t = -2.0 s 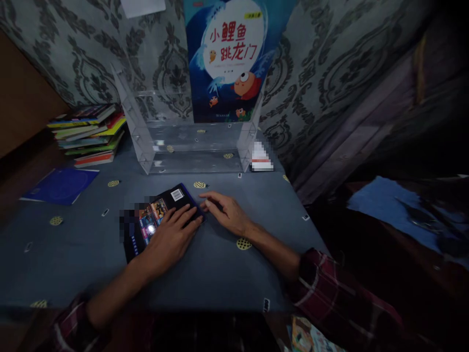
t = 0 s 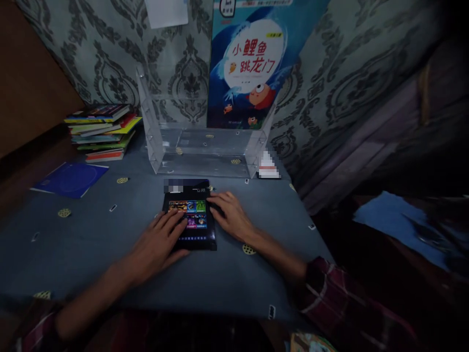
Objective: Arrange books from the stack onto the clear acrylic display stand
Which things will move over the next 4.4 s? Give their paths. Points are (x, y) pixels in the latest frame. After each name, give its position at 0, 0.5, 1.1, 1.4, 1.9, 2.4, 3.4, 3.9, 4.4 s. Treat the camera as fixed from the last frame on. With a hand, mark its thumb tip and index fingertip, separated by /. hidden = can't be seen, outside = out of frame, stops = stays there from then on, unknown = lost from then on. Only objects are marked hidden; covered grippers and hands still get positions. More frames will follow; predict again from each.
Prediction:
left hand: (188, 249)/(189, 220) (186, 246)/(194, 225) (193, 251)/(202, 237) (172, 200)/(178, 193) (171, 189)/(177, 183) (171, 190)/(177, 184) (171, 190)/(177, 183) (168, 191)/(176, 183) (167, 191)/(174, 184)
right hand: (211, 207)/(203, 200) (208, 239)/(201, 222) (207, 248)/(204, 231) (204, 217)/(200, 204) (203, 209)/(197, 194) (205, 258)/(197, 220) (206, 249)/(198, 230) stops

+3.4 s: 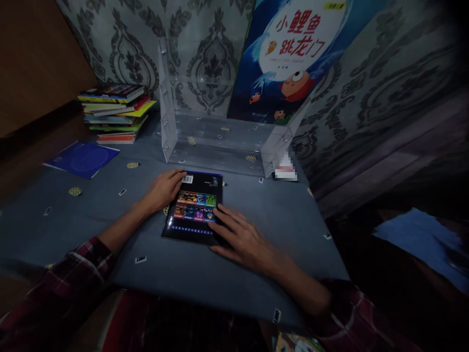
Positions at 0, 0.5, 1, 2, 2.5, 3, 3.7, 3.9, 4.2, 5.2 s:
dark blue military sports book: (195, 205) (195, 206) (195, 206) (198, 203) (216, 175) (197, 196) (197, 206) stops
left hand: (181, 181)/(188, 175) (179, 181)/(187, 174) (177, 181)/(185, 175) (180, 205)/(200, 199) (198, 168)/(194, 168) (211, 161)/(198, 171) (221, 195)/(224, 191) (226, 203)/(228, 196) (226, 213)/(232, 207) (170, 187)/(182, 183)
right hand: (213, 245)/(207, 225) (213, 247)/(207, 225) (213, 248)/(208, 225) (215, 253)/(209, 217) (229, 192)/(222, 187) (236, 202)/(232, 197) (234, 208)/(227, 197) (238, 198)/(229, 181) (236, 196)/(228, 181) (176, 211)/(166, 206)

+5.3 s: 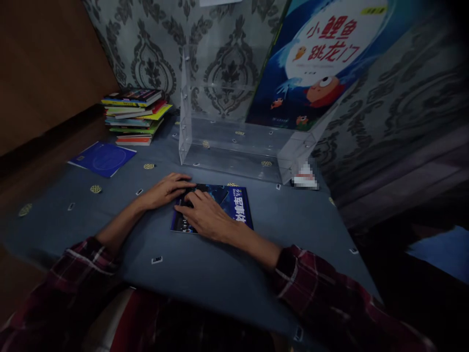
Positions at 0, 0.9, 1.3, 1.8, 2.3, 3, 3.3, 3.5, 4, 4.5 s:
dark blue military sports book: (213, 208) (211, 209) (212, 209) (210, 209) (222, 214) (225, 204) (224, 205) stops
left hand: (185, 189)/(196, 185) (184, 189)/(195, 185) (185, 190)/(195, 185) (187, 190)/(195, 186) (204, 205)/(194, 212) (213, 194)/(206, 199) (211, 182)/(212, 178) (212, 181)/(214, 177) (212, 180)/(218, 175) (240, 182)/(247, 177)
right hand: (183, 213)/(174, 207) (186, 231)/(168, 229) (198, 234)/(188, 222) (239, 235)/(232, 217) (254, 203)/(247, 197) (242, 197)/(235, 189) (239, 191)/(235, 182) (240, 191)/(235, 182) (254, 188)/(245, 179) (257, 188)/(248, 176)

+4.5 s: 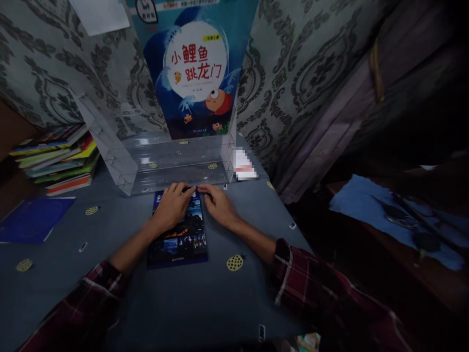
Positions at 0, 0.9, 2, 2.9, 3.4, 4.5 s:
left hand: (189, 197)/(196, 188) (189, 208)/(200, 200) (201, 259)/(207, 248) (199, 256)/(208, 246) (198, 257)/(206, 249) (155, 221)/(158, 205)
right hand: (206, 197)/(195, 189) (206, 197)/(194, 190) (202, 200)/(192, 195) (199, 203)/(190, 199) (204, 232)/(193, 221) (200, 256)/(193, 224)

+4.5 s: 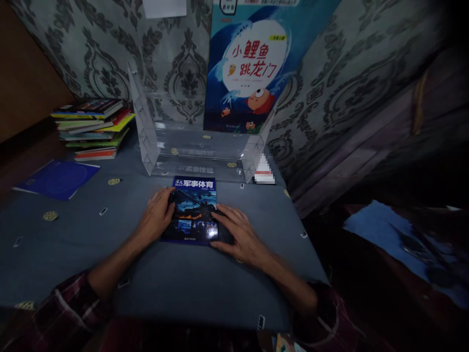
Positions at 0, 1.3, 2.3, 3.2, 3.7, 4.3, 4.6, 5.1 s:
dark blue military sports book: (192, 209) (191, 208) (184, 219) (183, 219) (185, 220) (183, 220) (185, 216) (177, 216)
left hand: (172, 202)/(177, 188) (179, 199)/(178, 191) (182, 194)/(185, 191) (206, 233)/(225, 226) (212, 235)/(215, 224) (213, 235)/(216, 228) (191, 235)/(193, 223) (161, 263)/(163, 238)
right hand: (210, 243)/(208, 213) (210, 247)/(208, 213) (221, 219)/(218, 206) (232, 215)/(223, 209) (229, 216)/(221, 211) (233, 215)/(224, 208) (223, 226)/(215, 221) (216, 217)/(208, 210)

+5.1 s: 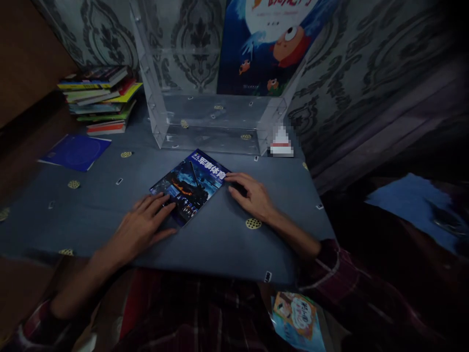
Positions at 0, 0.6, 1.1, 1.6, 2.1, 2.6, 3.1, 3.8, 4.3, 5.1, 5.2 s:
dark blue military sports book: (190, 186) (191, 185) (192, 187) (193, 185) (208, 177) (220, 165) (222, 157) (223, 156) (223, 155) outside outside
left hand: (176, 226)/(177, 205) (180, 222)/(184, 212) (185, 171)/(182, 159) unknown
right hand: (229, 187)/(221, 180) (229, 190)/(222, 185) (200, 210)/(200, 198) (216, 197)/(215, 182) (229, 178)/(227, 178) (246, 164)/(237, 159) (246, 162)/(235, 160) (243, 166)/(234, 166) (243, 167)/(235, 165) (324, 34)/(302, 34) (322, 36)/(302, 35)

